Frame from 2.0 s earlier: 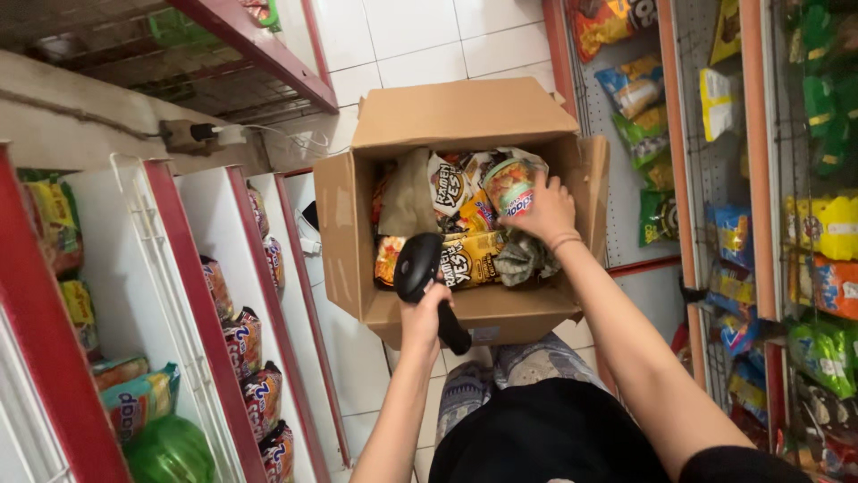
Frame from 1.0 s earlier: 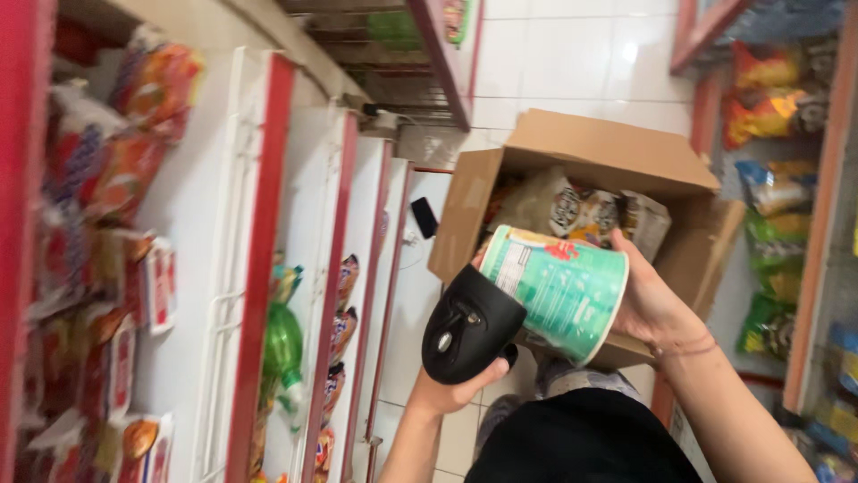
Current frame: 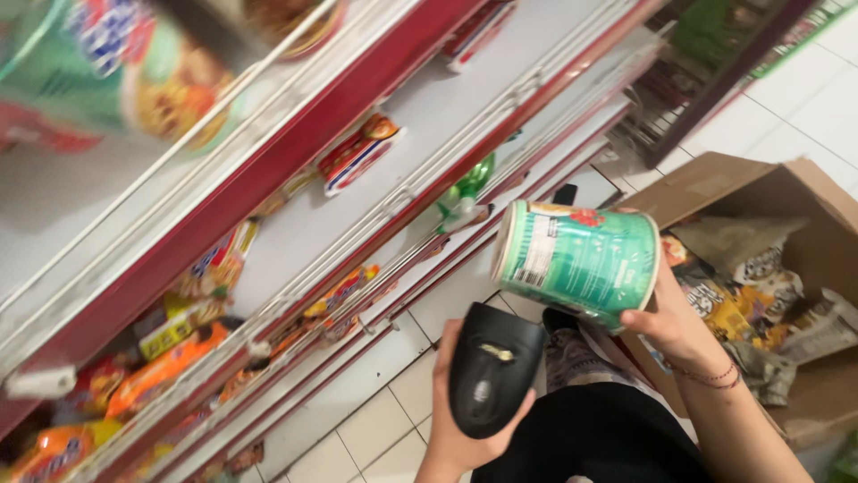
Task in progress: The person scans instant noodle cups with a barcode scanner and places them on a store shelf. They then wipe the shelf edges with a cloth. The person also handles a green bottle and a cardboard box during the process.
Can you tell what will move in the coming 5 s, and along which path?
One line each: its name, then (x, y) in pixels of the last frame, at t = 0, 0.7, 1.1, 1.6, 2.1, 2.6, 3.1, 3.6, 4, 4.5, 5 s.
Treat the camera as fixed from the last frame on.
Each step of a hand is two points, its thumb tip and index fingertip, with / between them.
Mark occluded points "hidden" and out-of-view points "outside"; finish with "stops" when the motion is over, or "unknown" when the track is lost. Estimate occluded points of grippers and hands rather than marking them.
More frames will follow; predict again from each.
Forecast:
teal instant noodle cup: (576, 262) (505, 304) (495, 285) (508, 226) (555, 219) (580, 163) (609, 37) outside outside outside outside
black barcode scanner: (493, 370) (532, 389) (438, 390) (473, 408) (510, 367) (547, 325) (541, 281) (636, 173) (658, 39) (554, 67) (552, 60)
left hand: (532, 394)/(493, 329) (545, 417)/(526, 355) (500, 430)/(428, 308) (525, 351)/(490, 281) (556, 306)/(480, 244) (547, 254)/(493, 219) (586, 270)/(536, 198) (608, 77)/(568, 25) (742, 70)/outside (627, 61)/outside (599, 52)/outside
right hand: (621, 319)/(620, 216) (631, 301)/(577, 177) (584, 312)/(573, 165) (597, 229)/(533, 169) (624, 184)/(573, 159) (647, 134)/(614, 98) (627, 129)/outside (673, 41)/outside outside outside outside

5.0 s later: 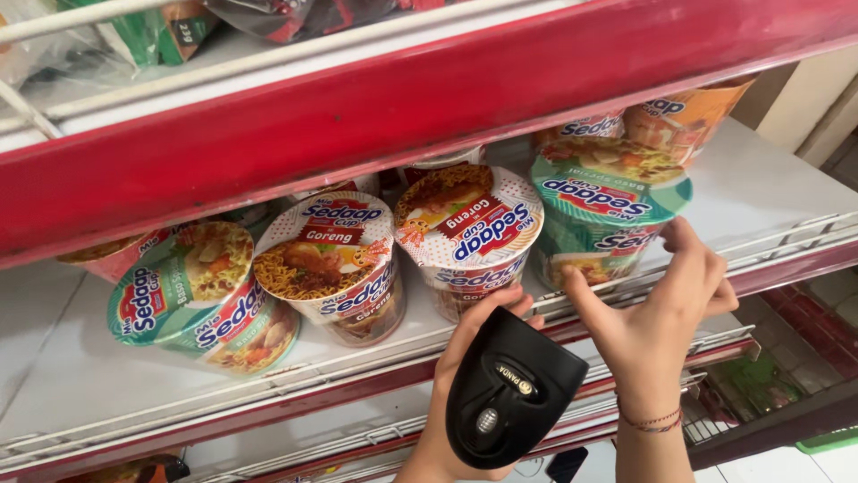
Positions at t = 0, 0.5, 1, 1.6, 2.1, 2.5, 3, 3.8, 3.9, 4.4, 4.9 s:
black barcode scanner: (511, 390) (527, 386) (583, 468) outside outside outside outside outside outside outside outside
left hand: (550, 402)/(523, 302) (559, 418)/(541, 346) outside/(593, 436) outside outside outside outside outside outside outside outside
right hand: (566, 272)/(671, 223) (581, 278)/(648, 269) (679, 450)/(721, 457) outside outside outside outside outside outside outside outside

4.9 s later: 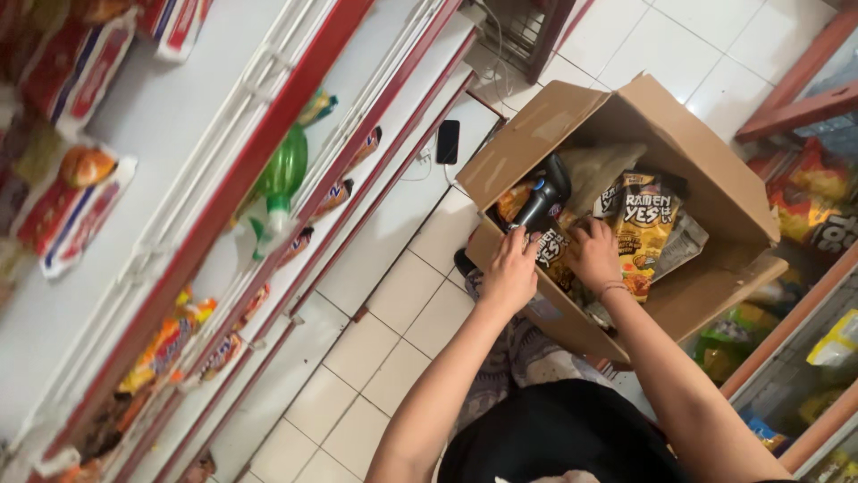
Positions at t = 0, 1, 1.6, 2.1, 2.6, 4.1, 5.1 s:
open cardboard box with a sticker: (617, 221) (617, 221) (617, 221) (617, 221) (617, 221) (612, 190) (528, 245)
green spray bottle: (282, 181) (282, 181) (295, 195) (503, 272) (577, 244) (484, 248) (484, 248)
left hand: (532, 269)/(536, 235) (293, 235)/(319, 225) (300, 275)/(304, 275) (459, 338)/(466, 334) (590, 260)/(573, 273) (568, 257)/(570, 268) (500, 321)/(503, 330)
right hand: (568, 253)/(570, 227) (475, 289)/(472, 272) (441, 295)/(434, 279) (564, 278)/(567, 264) (674, 241)/(683, 225) (681, 124)/(697, 130) (579, 186)/(592, 189)

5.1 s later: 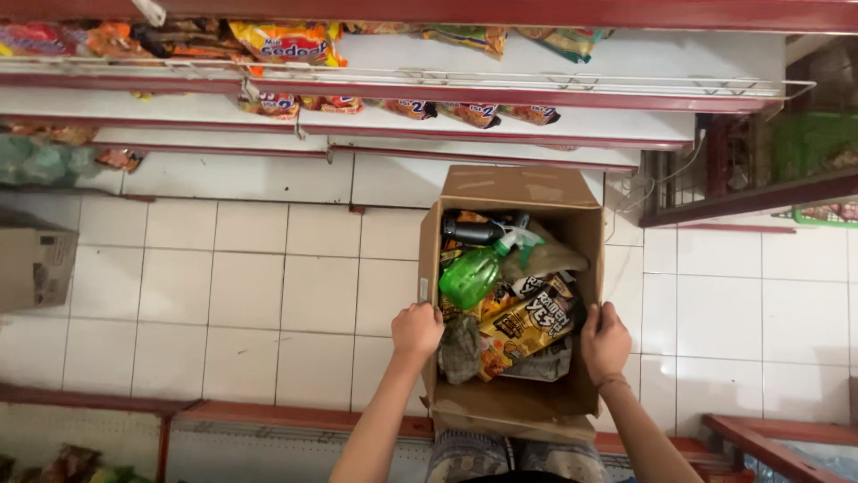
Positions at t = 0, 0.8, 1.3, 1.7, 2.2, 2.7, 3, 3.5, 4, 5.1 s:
open cardboard box with a sticker: (512, 298) (506, 289) (454, 288) (368, 284) (311, 271) (279, 272) (272, 270) (263, 258) (263, 262) (231, 252)
left hand: (436, 313)/(428, 320) (431, 309)/(425, 322) (383, 310)/(379, 320) (289, 301)/(288, 305) (246, 330)/(231, 334) (320, 360)/(338, 379) (313, 359)/(334, 361) (296, 347)/(318, 350) (289, 344)/(307, 347) (249, 336)/(267, 342)
right hand: (594, 307)/(597, 319) (585, 293)/(591, 303) (532, 292)/(538, 304) (427, 292)/(439, 298) (370, 258)/(386, 256) (286, 190)/(278, 167) (273, 169)/(260, 162) (268, 159)/(255, 152) (263, 168)/(251, 162) (235, 167)/(225, 159)

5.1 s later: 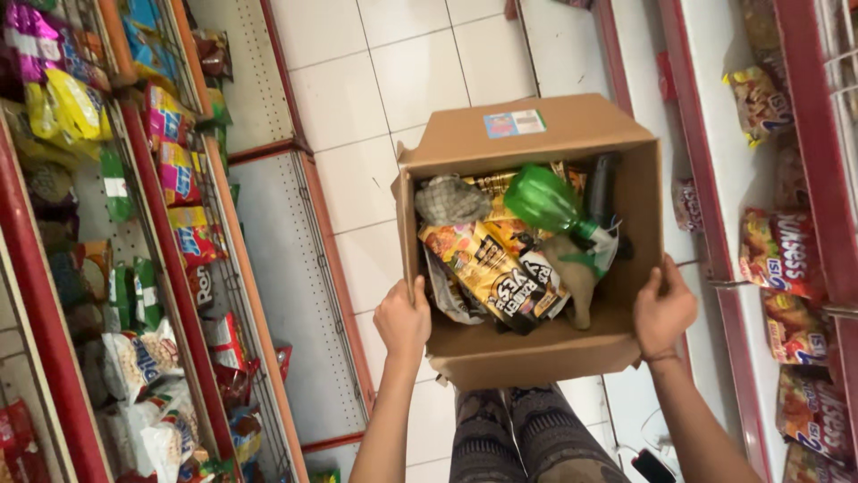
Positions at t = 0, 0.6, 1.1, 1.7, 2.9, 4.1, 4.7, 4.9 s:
open cardboard box with a sticker: (530, 241) (530, 181) (556, 126) (571, 56) outside outside stops
green spray bottle: (551, 205) (551, 205) (551, 205) (551, 205) (551, 205) (528, 30) (686, 49) (706, 58)
left hand: (418, 276)/(410, 295) (415, 230)/(405, 245) (418, 206)/(410, 225) (424, 159)/(414, 177) (436, 75)/(430, 96) (541, 42)/(548, 12) (734, 32)/outside (785, 44)/(829, 0)
right hand: (657, 267)/(667, 250) (640, 183)/(643, 167) (651, 196)/(660, 175) (649, 153)/(660, 134) (626, 28)/(636, 5) (672, 45)/(677, 17) (635, 108)/(688, 50) (651, 105)/(675, 58)

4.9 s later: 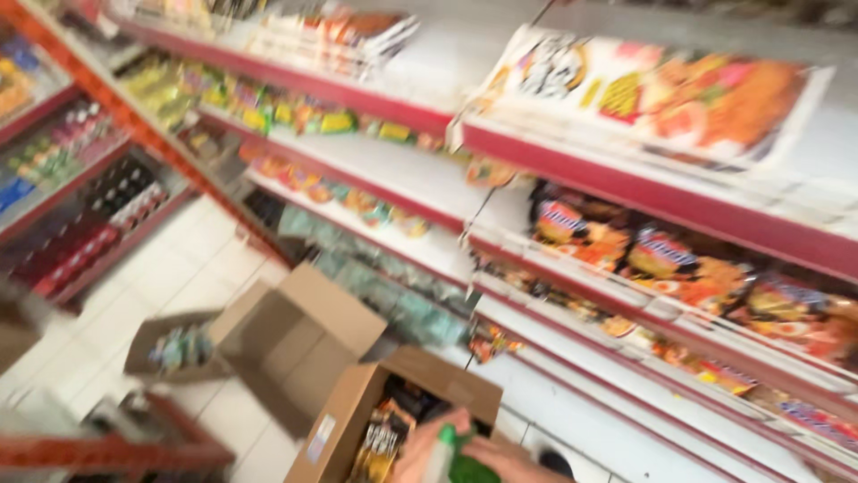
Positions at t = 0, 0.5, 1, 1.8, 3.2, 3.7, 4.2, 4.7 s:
green spray bottle: (463, 460) (509, 381) (566, 235) (599, 189) outside outside outside outside
left hand: outside/(470, 425) (454, 341)/(475, 314) (565, 148)/(563, 95) (714, 11)/(628, 54) unknown
right hand: outside/(454, 435) (630, 338)/(616, 306) (552, 343)/(603, 222) (545, 261)/(631, 149) outside unknown

